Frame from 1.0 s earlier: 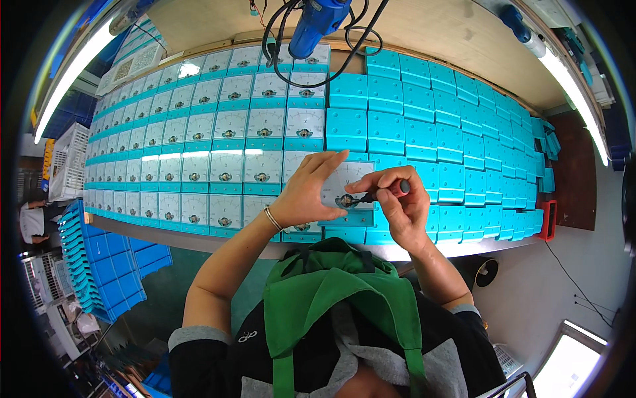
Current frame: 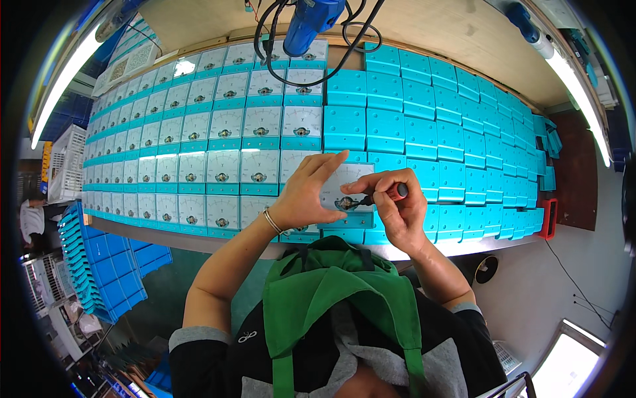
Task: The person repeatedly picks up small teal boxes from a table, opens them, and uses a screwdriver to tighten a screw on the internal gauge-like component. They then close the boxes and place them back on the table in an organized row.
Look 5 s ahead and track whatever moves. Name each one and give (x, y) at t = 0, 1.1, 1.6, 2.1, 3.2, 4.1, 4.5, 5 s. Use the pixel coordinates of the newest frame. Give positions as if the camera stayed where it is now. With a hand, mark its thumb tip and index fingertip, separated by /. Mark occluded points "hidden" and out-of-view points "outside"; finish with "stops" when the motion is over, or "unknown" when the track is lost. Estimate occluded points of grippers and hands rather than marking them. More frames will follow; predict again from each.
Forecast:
teal voltmeter with white dial: (348, 195) (341, 230) (342, 238) (342, 238) (312, 229) (295, 185) (310, 194) hidden
teal box lid: hidden (374, 192) (374, 192) (374, 192) (361, 190) (306, 193) (305, 208) (334, 121)
left hand: (340, 216)/(344, 152) (334, 254)/(333, 185) (334, 262)/(335, 193) (334, 261)/(335, 193) (299, 226)/(314, 186) (308, 225)/(290, 173) (289, 225)/(284, 188) (305, 127)/(305, 118)
right hand: (381, 192)/(382, 188) (360, 232)/(359, 207) (351, 253)/(344, 249) (352, 254)/(347, 250) (363, 222)/(370, 185) (315, 236)/(337, 179) (321, 217)/(325, 190) (350, 115)/(354, 118)

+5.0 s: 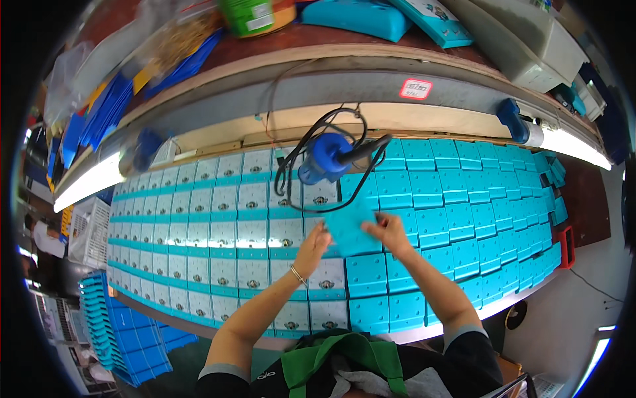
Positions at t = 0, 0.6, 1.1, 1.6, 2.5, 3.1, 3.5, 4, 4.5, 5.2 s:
teal box lid: (352, 229) (356, 156) (356, 163) hidden hidden hidden hidden hidden hidden hidden
small screwdriver: hidden hidden hidden (366, 243) (333, 259) (326, 259) (325, 259) (325, 256) (323, 254) hidden
teal voltmeter with white dial: (321, 162) (322, 159) (321, 160) (318, 230) (302, 255) (301, 254) (302, 254) (306, 255) (307, 254) (282, 327)
left hand: (326, 234)/(324, 223) (310, 173)/(308, 148) (310, 171)/(313, 143) (303, 254)/(304, 215) (307, 268)/(304, 228) (308, 269)/(304, 228) (307, 268)/(305, 227) (312, 268)/(306, 226) (314, 265)/(306, 225) (303, 337)/(292, 282)
right hand: (365, 220)/(369, 220) (358, 159)/(371, 158) (364, 164)/(374, 157) (359, 246)/(355, 243) (329, 264)/(331, 253) (320, 264)/(318, 254) (318, 264)/(319, 256) (319, 262)/(320, 254) (319, 259)/(322, 252) (371, 299)/(385, 258)

